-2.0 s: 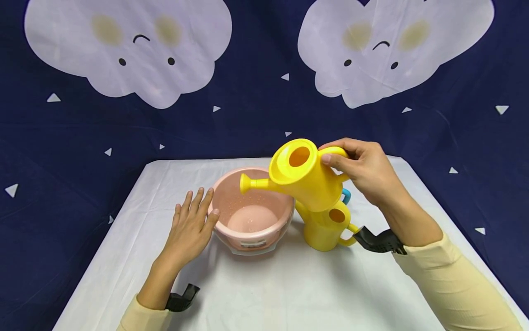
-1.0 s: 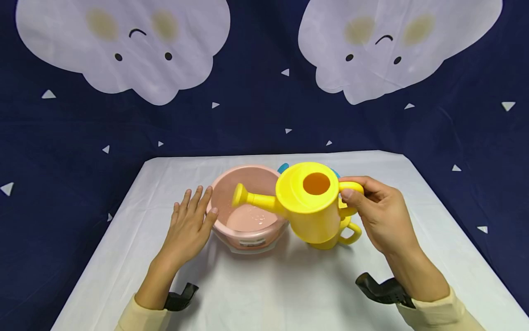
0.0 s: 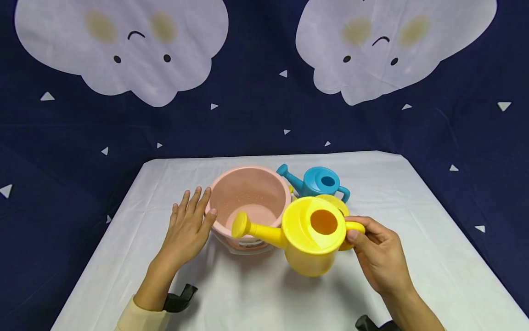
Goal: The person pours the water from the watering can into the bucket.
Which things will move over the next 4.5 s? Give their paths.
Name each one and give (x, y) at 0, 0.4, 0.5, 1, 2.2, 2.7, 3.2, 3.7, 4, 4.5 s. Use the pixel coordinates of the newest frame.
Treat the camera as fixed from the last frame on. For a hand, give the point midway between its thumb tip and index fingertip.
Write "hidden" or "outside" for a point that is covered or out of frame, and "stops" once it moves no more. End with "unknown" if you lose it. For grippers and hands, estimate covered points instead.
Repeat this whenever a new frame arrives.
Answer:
yellow watering can: (312, 236) (312, 245) (312, 247) (313, 254) (308, 268) (304, 272) stops
right hand: (346, 226) (345, 235) (344, 238) (344, 248) (336, 262) (331, 265) (329, 266) (329, 267) (329, 269) (344, 255)

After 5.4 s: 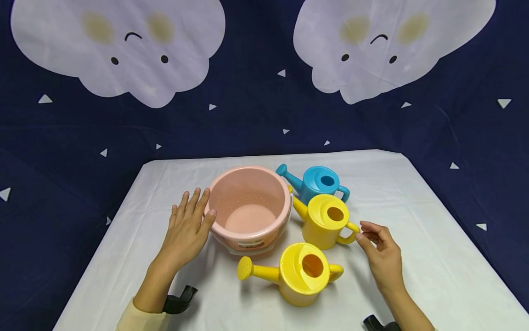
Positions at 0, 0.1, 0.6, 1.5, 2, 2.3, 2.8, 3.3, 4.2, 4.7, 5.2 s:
yellow watering can: (325, 222) (325, 222) (325, 222) (325, 221) (324, 222) (325, 222) (327, 224) (329, 225) (339, 213) (343, 207) (341, 201)
right hand: (360, 230) (359, 229) (351, 227) (349, 227) (349, 228) (349, 228) (352, 225) (354, 223) (366, 212) (372, 206) (372, 198)

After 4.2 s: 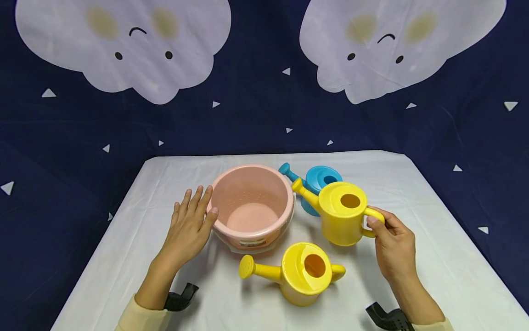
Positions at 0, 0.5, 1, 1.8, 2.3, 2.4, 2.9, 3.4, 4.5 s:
yellow watering can: (342, 213) (347, 208) (345, 202) (331, 197) (324, 191) (323, 190) (320, 184) (321, 179) (319, 172)
right hand: (369, 213) (376, 207) (376, 199) (361, 190) (353, 182) (350, 179) (343, 171) (341, 163) (333, 153)

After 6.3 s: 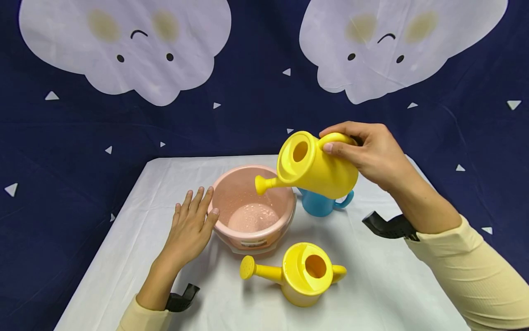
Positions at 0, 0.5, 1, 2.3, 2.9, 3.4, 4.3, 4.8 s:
yellow watering can: (317, 165) (314, 164) (310, 163) stops
right hand: (322, 141) (318, 138) (312, 137) (312, 135) (311, 135) stops

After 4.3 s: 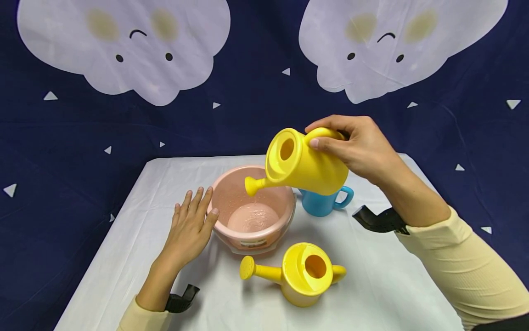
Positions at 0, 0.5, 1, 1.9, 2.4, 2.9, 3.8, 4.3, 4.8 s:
right hand: (308, 136) (307, 137) (304, 139) (301, 140) (299, 143) (298, 147) (293, 148) stops

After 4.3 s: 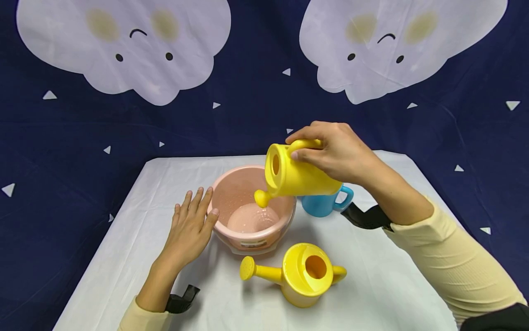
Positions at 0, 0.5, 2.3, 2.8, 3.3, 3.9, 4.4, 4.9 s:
yellow watering can: (302, 171) (301, 169) (304, 169) (305, 168) (306, 166) (311, 165) (316, 167) (325, 171)
right hand: (291, 149) (290, 148) (309, 147) (316, 145) (324, 145) (334, 146) (344, 150) (357, 156)

